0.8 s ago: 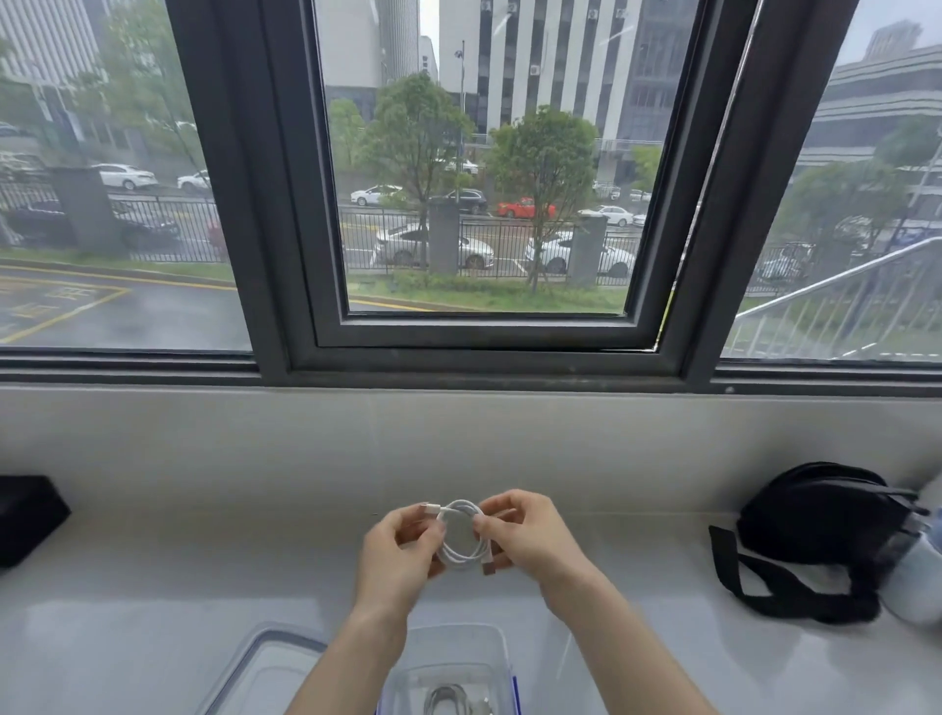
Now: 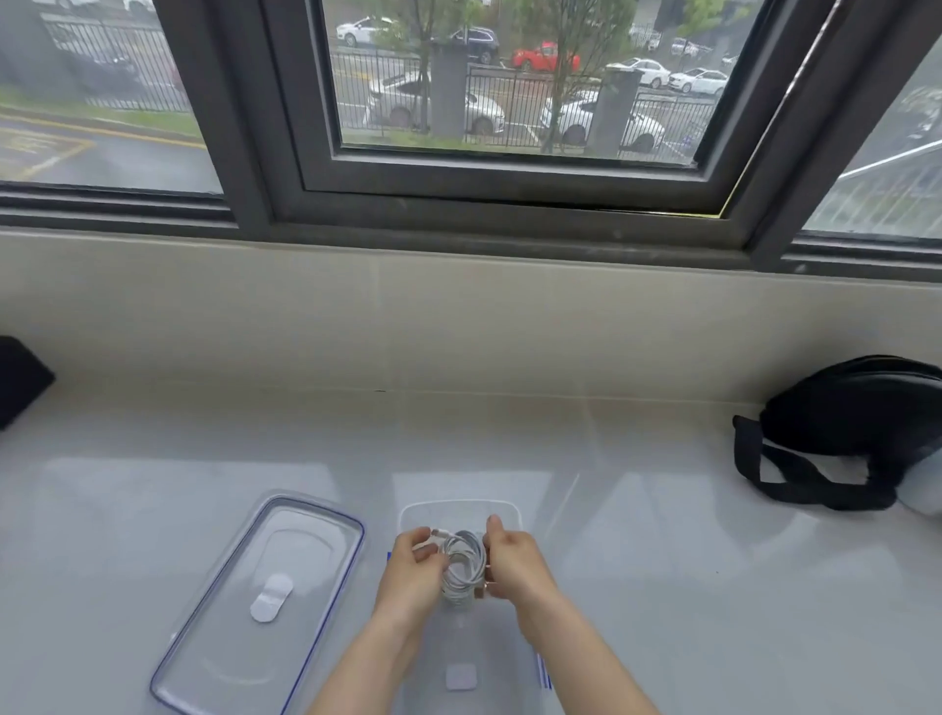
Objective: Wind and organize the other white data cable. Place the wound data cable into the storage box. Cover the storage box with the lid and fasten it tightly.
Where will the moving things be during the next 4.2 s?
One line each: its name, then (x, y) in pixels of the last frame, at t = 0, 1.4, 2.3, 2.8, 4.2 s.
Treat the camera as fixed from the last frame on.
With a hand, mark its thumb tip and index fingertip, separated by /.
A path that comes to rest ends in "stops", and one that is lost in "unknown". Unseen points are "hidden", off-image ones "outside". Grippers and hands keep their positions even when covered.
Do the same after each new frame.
clear lid with blue rim: (265, 604) (265, 604) (123, 617) outside (477, 627)
left hand: (443, 566)/(436, 538) (379, 492)/(380, 476) (203, 606)/(185, 577) (228, 512)/(227, 480) (404, 625)/(403, 572)
right hand: (489, 516)/(470, 558) (442, 476)/(446, 511) (270, 596)/(325, 578) (277, 484)/(293, 486) (520, 592)/(530, 572)

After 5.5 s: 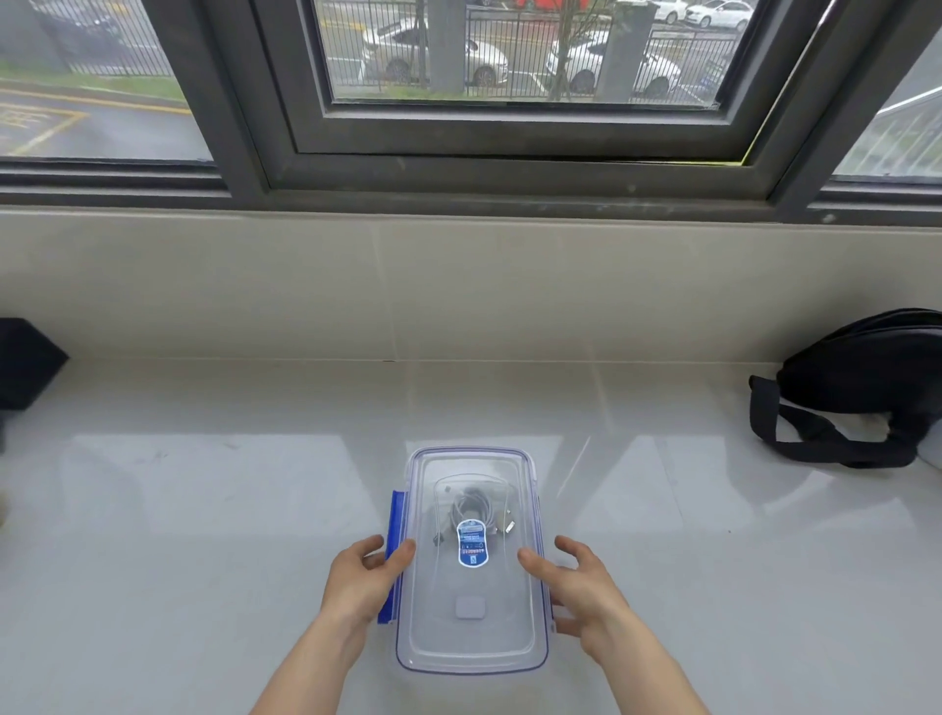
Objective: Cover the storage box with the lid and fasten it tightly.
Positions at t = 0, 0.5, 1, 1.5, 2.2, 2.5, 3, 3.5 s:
left hand: (413, 544)/(385, 541) (412, 539)/(397, 528) (420, 553)/(398, 532) (421, 555)/(398, 538) (418, 547)/(397, 520) (419, 550)/(406, 524) (422, 555)/(390, 529) (419, 555)/(406, 534)
right hand: (517, 556)/(549, 538) (515, 556)/(544, 545) (515, 555)/(542, 546) (510, 561)/(542, 549) (513, 556)/(542, 518) (519, 554)/(536, 526) (516, 553)/(557, 538) (519, 555)/(535, 548)

